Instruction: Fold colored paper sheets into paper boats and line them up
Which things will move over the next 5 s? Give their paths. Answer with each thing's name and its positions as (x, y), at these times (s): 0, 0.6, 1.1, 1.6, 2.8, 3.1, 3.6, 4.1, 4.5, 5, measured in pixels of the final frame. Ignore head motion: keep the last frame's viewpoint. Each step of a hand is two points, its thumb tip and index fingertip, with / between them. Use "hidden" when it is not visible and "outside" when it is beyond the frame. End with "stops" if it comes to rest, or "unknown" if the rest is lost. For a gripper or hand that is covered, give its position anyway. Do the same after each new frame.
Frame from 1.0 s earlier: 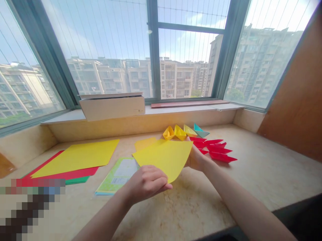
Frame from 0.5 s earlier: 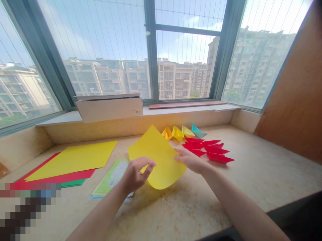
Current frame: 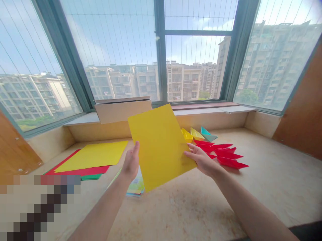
yellow paper sheet: (160, 146) (181, 163) (194, 144) (189, 153) (157, 157) (154, 157) (158, 160) (161, 162) (177, 170) (182, 177)
green pack of origami paper: (135, 184) (135, 184) (123, 181) (122, 182) (121, 176) stops
left hand: (140, 142)/(146, 143) (155, 152)/(161, 155) (160, 166)/(159, 168) (155, 162)/(153, 166) (144, 149)/(143, 144) (143, 149)/(142, 144) (146, 150)/(145, 147) (150, 151)/(149, 146) (160, 160)/(161, 156) (158, 158)/(158, 157)
right hand: (184, 151)/(180, 143) (191, 147)/(190, 145) (207, 140)/(206, 139) (200, 142)/(198, 141) (180, 154)/(177, 160) (186, 153)/(182, 151) (193, 152)/(194, 146) (191, 145)/(189, 145) (192, 146)/(188, 146) (189, 148)/(187, 149)

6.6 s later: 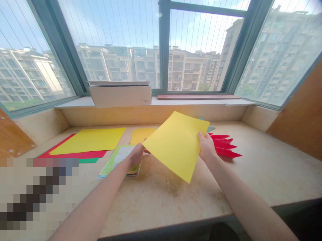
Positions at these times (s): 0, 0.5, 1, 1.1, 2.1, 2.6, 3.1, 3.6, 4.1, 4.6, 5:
yellow paper sheet: (178, 143) (178, 139) (153, 138) (152, 139) (159, 152) (164, 148) (167, 153) (173, 158) (169, 158) stops
left hand: (150, 141)/(157, 142) (157, 145)/(160, 144) (130, 130)/(129, 130) (129, 131)/(128, 131) unknown
right hand: (198, 132)/(198, 130) (201, 130)/(201, 125) (184, 139)/(173, 142) (196, 130)/(178, 133) (183, 138)/(181, 139) (190, 132)/(185, 133) (182, 150)/(175, 140) (178, 140)/(181, 129) (175, 144)/(181, 130) (175, 147)/(186, 131) (175, 147)/(187, 131)

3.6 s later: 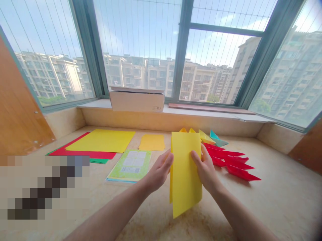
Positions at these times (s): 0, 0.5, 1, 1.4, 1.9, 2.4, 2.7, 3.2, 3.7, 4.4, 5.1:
yellow paper sheet: (185, 171) (181, 169) (182, 167) (183, 167) (183, 168) (182, 169) (182, 173) (177, 176) (177, 173) (178, 172) (180, 178)
left hand: (173, 154)/(184, 150) (173, 149)/(178, 144) (172, 149)/(176, 146) (172, 150)/(176, 146) (173, 152)/(178, 145) (175, 153)/(177, 145) (174, 151)/(175, 141) (171, 150)/(173, 146) (168, 147)/(173, 148) (168, 147)/(172, 148) (169, 148)/(170, 157)
right hand: (191, 151)/(194, 140) (189, 155)/(194, 141) (188, 158)/(199, 142) (187, 158)/(201, 143) (188, 157)/(202, 142) (189, 158)/(199, 142) (191, 154)/(189, 144) (187, 154)/(182, 152) (191, 153)/(186, 147) (191, 154)/(188, 146) (201, 148)/(194, 147)

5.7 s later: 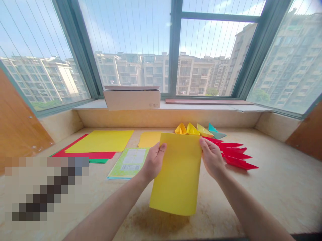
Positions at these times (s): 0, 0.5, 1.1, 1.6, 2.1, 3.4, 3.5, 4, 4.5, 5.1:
yellow paper sheet: (177, 173) (181, 155) (181, 148) (180, 145) (175, 141) (174, 165) (175, 170) (177, 175) (176, 176) (178, 158)
left hand: (166, 143)/(165, 153) (175, 150)/(178, 147) (176, 152)/(178, 150) (173, 148)/(177, 145) (169, 144)/(172, 140) (170, 150)/(173, 146) (172, 153)/(175, 148) (176, 161)/(180, 156) (176, 159)/(179, 153) (168, 149)/(174, 152)
right hand: (201, 140)/(192, 141) (197, 141)/(191, 144) (197, 141)/(190, 143) (195, 143)/(189, 146) (192, 144)/(183, 152) unknown

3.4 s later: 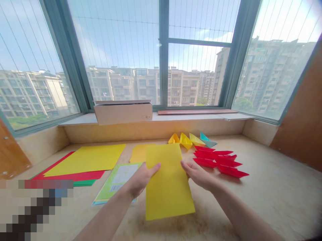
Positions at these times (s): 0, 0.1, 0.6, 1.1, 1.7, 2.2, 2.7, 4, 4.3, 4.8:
yellow paper sheet: (168, 181) (169, 187) (172, 192) (171, 193) (172, 173) (166, 165) (162, 170) (171, 184) (173, 189) (177, 177)
left hand: (163, 165)/(166, 160) (165, 168)/(168, 162) (170, 176)/(174, 170) (170, 174)/(173, 167) (161, 164)/(168, 166) (156, 157)/(162, 155) (151, 155)/(160, 154) (169, 165)/(173, 165) (171, 168)/(177, 170) (178, 180)/(182, 186)

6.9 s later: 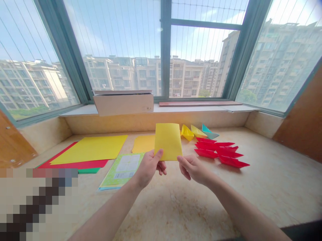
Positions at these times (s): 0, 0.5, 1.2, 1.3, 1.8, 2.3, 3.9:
yellow paper sheet: (168, 142) (178, 155) (181, 152) (184, 146) (174, 151) (171, 169) (172, 182)
left hand: (164, 150)/(165, 161) (172, 162)/(171, 170) (165, 152)/(167, 161) (160, 148)/(167, 158) (153, 144)/(165, 144) unknown
right hand: (178, 156)/(186, 177) (185, 148)/(182, 162) (199, 140)/(194, 152) (204, 140)/(195, 148) (189, 166)/(175, 154) (183, 152)/(173, 150) (184, 174)/(176, 175)

